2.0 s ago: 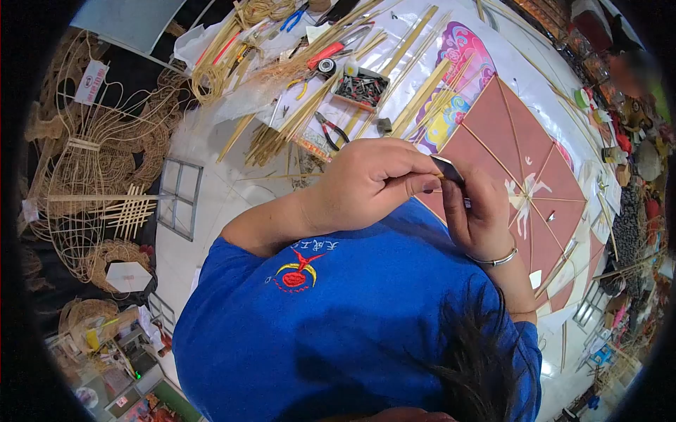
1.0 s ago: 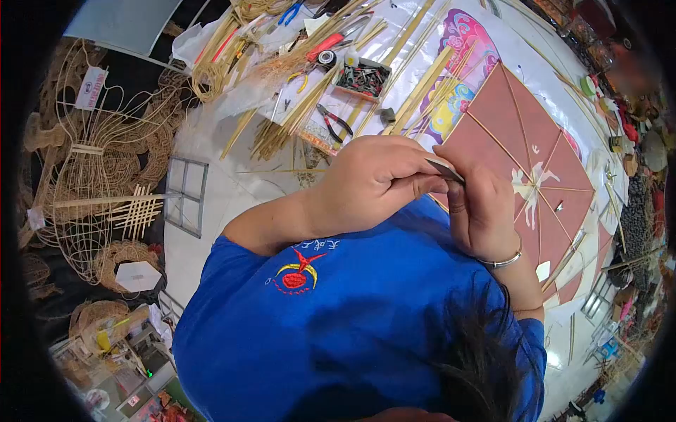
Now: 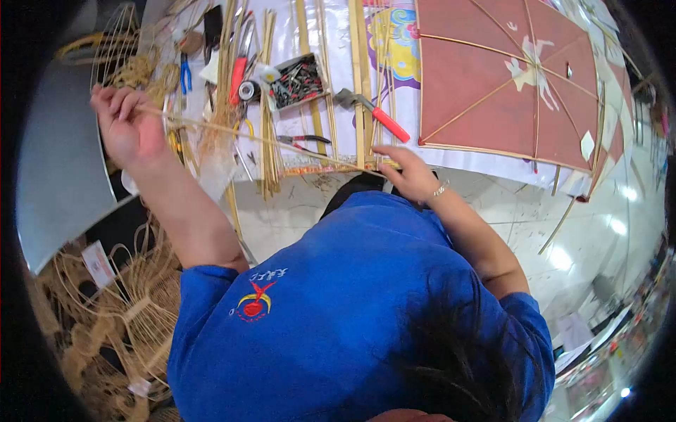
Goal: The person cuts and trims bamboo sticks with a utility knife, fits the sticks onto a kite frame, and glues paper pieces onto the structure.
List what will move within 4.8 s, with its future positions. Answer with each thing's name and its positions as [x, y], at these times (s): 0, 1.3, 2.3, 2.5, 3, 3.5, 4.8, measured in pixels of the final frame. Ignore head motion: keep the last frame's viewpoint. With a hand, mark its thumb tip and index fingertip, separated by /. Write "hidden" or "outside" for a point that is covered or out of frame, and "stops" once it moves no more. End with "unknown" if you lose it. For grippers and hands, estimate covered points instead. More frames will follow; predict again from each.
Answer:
thin bamboo stick: [259, 139] [426, 91] [416, 78] hidden hidden hidden hidden
left hand: [93, 102]/[98, 91] [420, 119]/[428, 126] [413, 112]/[423, 117] [413, 109]/[422, 112] [412, 106]/[418, 112] [412, 108]/[418, 114] [412, 113]/[418, 116]
right hand: [383, 163]/[379, 150] [437, 157]/[439, 149] [414, 125]/[417, 125] [427, 133]/[430, 125] stops

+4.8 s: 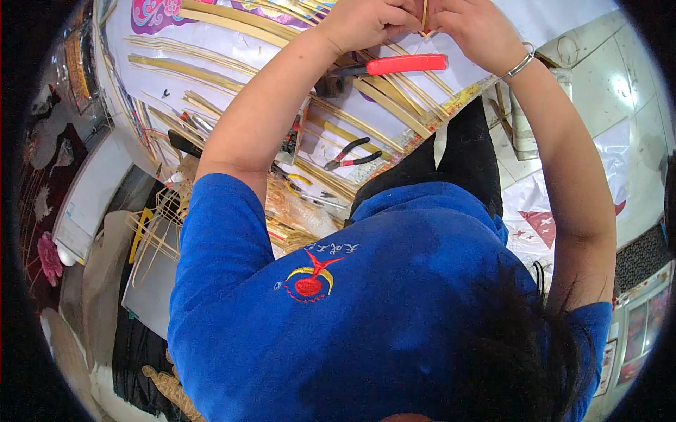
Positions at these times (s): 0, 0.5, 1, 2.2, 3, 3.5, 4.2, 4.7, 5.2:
left hand: [406, 30]/[417, 27] [408, 33]/[418, 29] [407, 34]/[422, 31] [390, 25]/[409, 20] [435, 24]/[452, 23] [435, 27]/[444, 25] outside outside outside
right hand: [449, 32]/[447, 30] [448, 32]/[443, 31] [447, 30]/[440, 27] [459, 20]/[439, 14] [486, 40]/[473, 29] [481, 37]/[468, 27] [480, 44]/[467, 33] stops

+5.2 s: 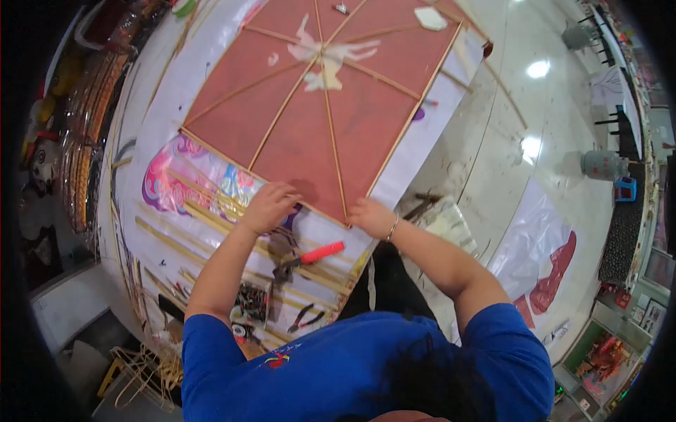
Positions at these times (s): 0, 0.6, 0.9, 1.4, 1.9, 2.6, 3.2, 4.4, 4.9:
thin bamboo stick: [260, 178] [259, 180] [237, 197] stops
metal clip with red tips: [341, 8] [341, 8] [341, 8] [341, 8] [341, 8] [341, 8] [341, 8] [324, 21] [410, 133]
left hand: [291, 209]/[300, 196] [322, 223]/[330, 216] [361, 190]/[358, 180] [415, 119]/[410, 116] [412, 118]/[410, 115] [399, 133]/[396, 128] [393, 140]/[391, 135] stops
right hand: [357, 225]/[349, 222] [356, 225]/[350, 220] [430, 128]/[430, 117] [431, 92]/[424, 91] [431, 92]/[423, 92] [465, 34]/[467, 29] [455, 32]/[455, 34] [322, 23]/[328, 20] [418, 135]/[419, 131]

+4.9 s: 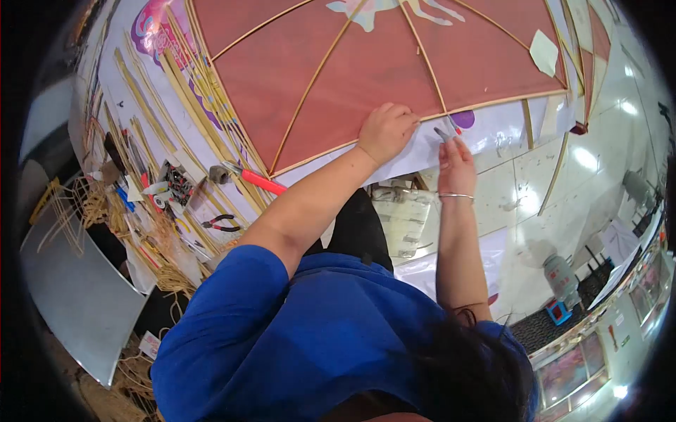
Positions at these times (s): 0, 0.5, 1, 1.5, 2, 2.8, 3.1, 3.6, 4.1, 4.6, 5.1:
metal clip with red tips: [444, 136] [432, 128] [425, 125] [430, 129] [436, 131] stops
left hand: [417, 125]/[417, 120] [419, 124]/[417, 118] [416, 126]/[416, 119] [374, 146]/[375, 133] [337, 154]/[337, 148] unknown
right hand: [449, 142]/[454, 137] [438, 133]/[441, 132] [437, 130]/[435, 129] [433, 140]/[441, 136] [391, 200]/[401, 191] unknown

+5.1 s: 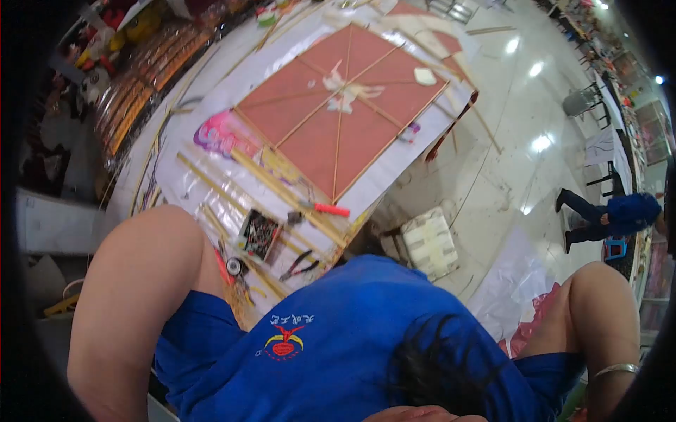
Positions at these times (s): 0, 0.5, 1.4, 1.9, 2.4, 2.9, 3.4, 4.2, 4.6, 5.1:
thin bamboo stick: [279, 153] [279, 153] [282, 157] [287, 164] [292, 168] [293, 170] [287, 164] [289, 158] stops

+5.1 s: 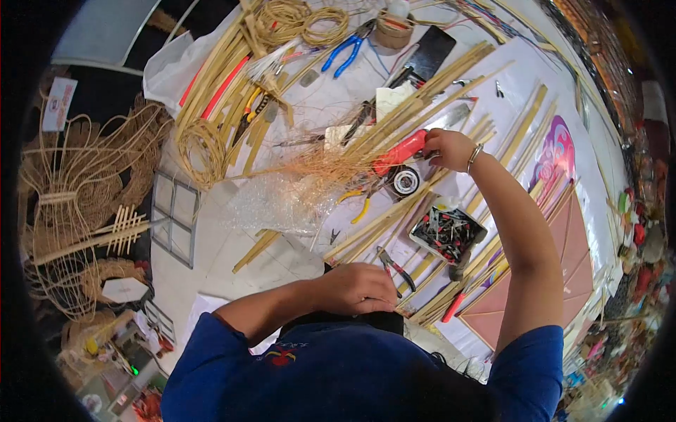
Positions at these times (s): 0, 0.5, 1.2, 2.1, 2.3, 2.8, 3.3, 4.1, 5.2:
thin bamboo stick: [545, 218] [545, 218] [545, 218] [545, 218] [545, 218] [545, 218] [545, 218] [524, 264] [525, 271]
small dark metal snips: [427, 154] [517, 154] [465, 342] [449, 330] [448, 327] [447, 324] [445, 330] hidden hidden
left hand: [387, 313]/[395, 304] outside/[500, 420] [488, 317]/[489, 318] [467, 313]/[466, 315] [467, 314]/[467, 317] [468, 314]/[467, 317] [468, 312]/[467, 317] [468, 314]/[467, 316] [464, 322]/[470, 325]
right hand: [434, 163]/[425, 152] [528, 157]/[529, 154] [462, 348]/[464, 343] [450, 336]/[446, 333] [450, 334]/[444, 331] [449, 331]/[443, 329] [444, 335]/[446, 334] [458, 327]/[458, 326] [458, 330]/[463, 327]

